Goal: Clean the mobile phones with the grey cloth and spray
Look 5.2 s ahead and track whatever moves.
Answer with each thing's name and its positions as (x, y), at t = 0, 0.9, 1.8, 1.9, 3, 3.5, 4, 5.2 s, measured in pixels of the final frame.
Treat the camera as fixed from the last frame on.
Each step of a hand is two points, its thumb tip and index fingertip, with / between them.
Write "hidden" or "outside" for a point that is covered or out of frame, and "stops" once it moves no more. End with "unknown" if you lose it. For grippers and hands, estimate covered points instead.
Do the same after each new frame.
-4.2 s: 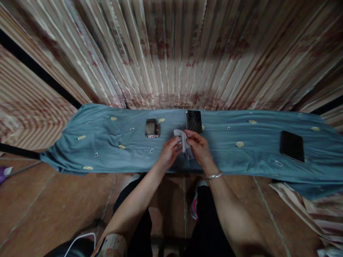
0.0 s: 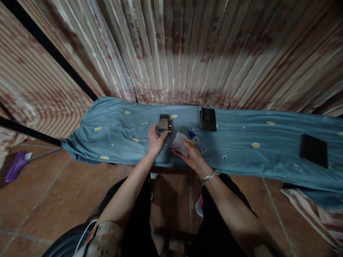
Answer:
grey cleaning cloth: (180, 143) (185, 137) (179, 136) (178, 136) (166, 143) (160, 150) (165, 144) (176, 141)
black folded flip phone: (164, 123) (160, 124) (173, 150) (172, 151) (166, 155) (167, 145) (165, 154) (168, 149)
left hand: (167, 132)/(158, 125) (164, 131)/(159, 123) (166, 146)/(172, 147) (163, 148)/(172, 147) (163, 147)/(171, 145) (155, 141)/(167, 144) (160, 143)/(169, 144) (163, 147)/(169, 142)
right hand: (180, 139)/(179, 139) (187, 135)/(185, 133) (180, 135)/(176, 139) (179, 135)/(175, 140) (167, 149)/(163, 140) (161, 156)/(153, 150) (169, 150)/(162, 142) (178, 140)/(173, 137)

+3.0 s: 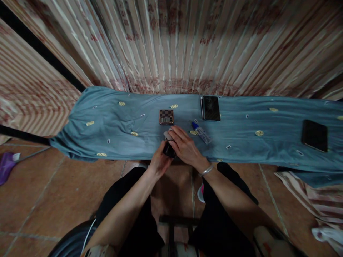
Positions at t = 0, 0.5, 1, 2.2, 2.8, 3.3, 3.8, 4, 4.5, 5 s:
grey cleaning cloth: (168, 135) (161, 144) (167, 137) (179, 133) (171, 134) (161, 147) (170, 136) (174, 133) (180, 131) (181, 135)
black folded flip phone: (169, 148) (171, 137) (168, 147) (171, 141) (170, 146) (171, 136) (170, 147) (172, 145) (173, 141) (173, 140)
left hand: (165, 140)/(172, 137) (156, 134)/(169, 136) (161, 136)/(171, 136) (164, 140)/(170, 134) (165, 137)/(174, 135) (155, 134)/(166, 138) (169, 138)/(173, 135) (171, 140)/(174, 136) (167, 139)/(173, 135) (167, 139)/(170, 132)
right hand: (169, 141)/(164, 133) (164, 150)/(154, 144) (171, 142)/(163, 135) (180, 132)/(174, 129) (178, 137)/(169, 129) (169, 150)/(156, 145) (177, 140)/(166, 131) (179, 136)/(171, 125) (181, 131)/(176, 127) (180, 131)/(176, 129)

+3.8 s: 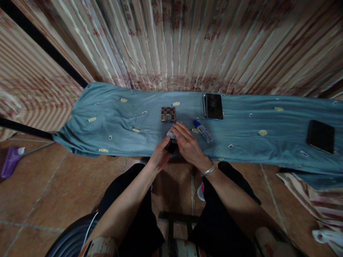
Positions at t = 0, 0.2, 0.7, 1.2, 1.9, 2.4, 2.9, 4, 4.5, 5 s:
grey cleaning cloth: (171, 133) (175, 130) (181, 128) (182, 132) (178, 141) (174, 150) (177, 138) (170, 138) (178, 129) (178, 129)
black folded flip phone: (171, 145) (173, 142) (174, 139) (174, 138) (171, 136) (166, 135) (167, 133) (174, 134) (177, 143) (174, 139)
left hand: (170, 135)/(174, 132) (172, 137)/(175, 133) (168, 137)/(174, 133) (168, 137)/(172, 129) (165, 132)/(169, 125) (161, 130)/(166, 126) (162, 131)/(166, 125) (166, 133)/(172, 131) (175, 137)/(175, 128) (170, 135)/(170, 126)
right hand: (178, 138)/(167, 128) (180, 134)/(172, 123) (183, 129)/(177, 125) (182, 129)/(177, 126) (175, 135)/(173, 139) (170, 146)/(170, 153) (179, 142)/(174, 136) (176, 142)/(166, 137) (182, 131)/(174, 127) (183, 132)/(176, 127)

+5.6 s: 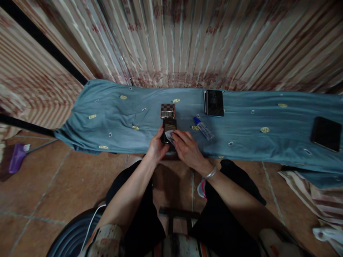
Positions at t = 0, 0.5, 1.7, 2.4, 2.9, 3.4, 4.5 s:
grey cleaning cloth: (169, 135) (166, 138) (178, 129) (169, 141) (171, 140) (181, 128) (189, 127)
black folded flip phone: (169, 130) (173, 130) (174, 136) (172, 130) (177, 129) (181, 139) (181, 132)
left hand: (164, 129)/(167, 121) (159, 125)/(173, 125) (165, 126)/(176, 123) (159, 122)/(172, 121) (163, 124)/(176, 122) (173, 126)/(187, 124) (171, 123)/(182, 121)
right hand: (174, 141)/(168, 134) (175, 146)/(166, 138) (184, 135)/(175, 128) (177, 149)/(167, 140) (180, 147)/(169, 138) (188, 134)/(179, 125) (191, 133)/(184, 126)

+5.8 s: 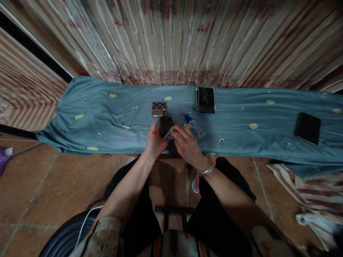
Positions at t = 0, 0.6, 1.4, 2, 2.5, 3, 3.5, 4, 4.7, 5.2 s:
grey cleaning cloth: (169, 134) (177, 137) (183, 127) (173, 143) (180, 127) (174, 126) (165, 140) (171, 133) (174, 129) (179, 130)
black folded flip phone: (166, 126) (168, 128) (173, 131) (164, 127) (174, 135) (173, 138) (171, 129) (174, 130) (173, 135) (173, 132)
left hand: (155, 119)/(170, 118) (157, 120)/(171, 118) (165, 124)/(174, 123) (154, 118)/(165, 119) (165, 124)/(178, 124) (166, 124)/(180, 126) (158, 121)/(172, 120) (163, 122)/(178, 121) (166, 122)/(178, 123) (162, 122)/(176, 123)
right hand: (177, 137)/(167, 136) (179, 133)/(176, 131) (184, 126)/(182, 124) (176, 141)/(172, 139) (185, 129)/(179, 128) (181, 131)/(171, 126) (172, 143)/(160, 139) (178, 137)/(167, 133) (181, 133)/(171, 129) (185, 134)/(175, 130)

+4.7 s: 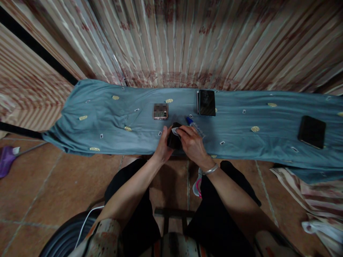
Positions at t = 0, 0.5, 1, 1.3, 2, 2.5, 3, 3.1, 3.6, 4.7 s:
grey cleaning cloth: (175, 131) (180, 132) (175, 138) (173, 141) (169, 138) (178, 125) (185, 129) (185, 130) (185, 129) (178, 127)
black folded flip phone: (174, 137) (173, 134) (170, 131) (169, 130) (173, 129) (175, 138) (176, 135) stops
left hand: (167, 124)/(179, 125) (163, 124)/(177, 125) (159, 121)/(172, 121) (158, 119)/(171, 122) (162, 122)/(174, 124) (169, 126)/(181, 127) (175, 125)/(178, 129) (177, 126)/(177, 128) (187, 139)/(176, 128) (181, 129)/(181, 130)
right hand: (182, 135)/(172, 131) (186, 136)/(176, 132) (181, 141)/(171, 138) (179, 144)/(169, 141) (175, 142)/(165, 137) (183, 128)/(176, 122) (184, 125)/(181, 123) (183, 125)/(180, 124) (184, 126)/(181, 123) (179, 133)/(177, 122)

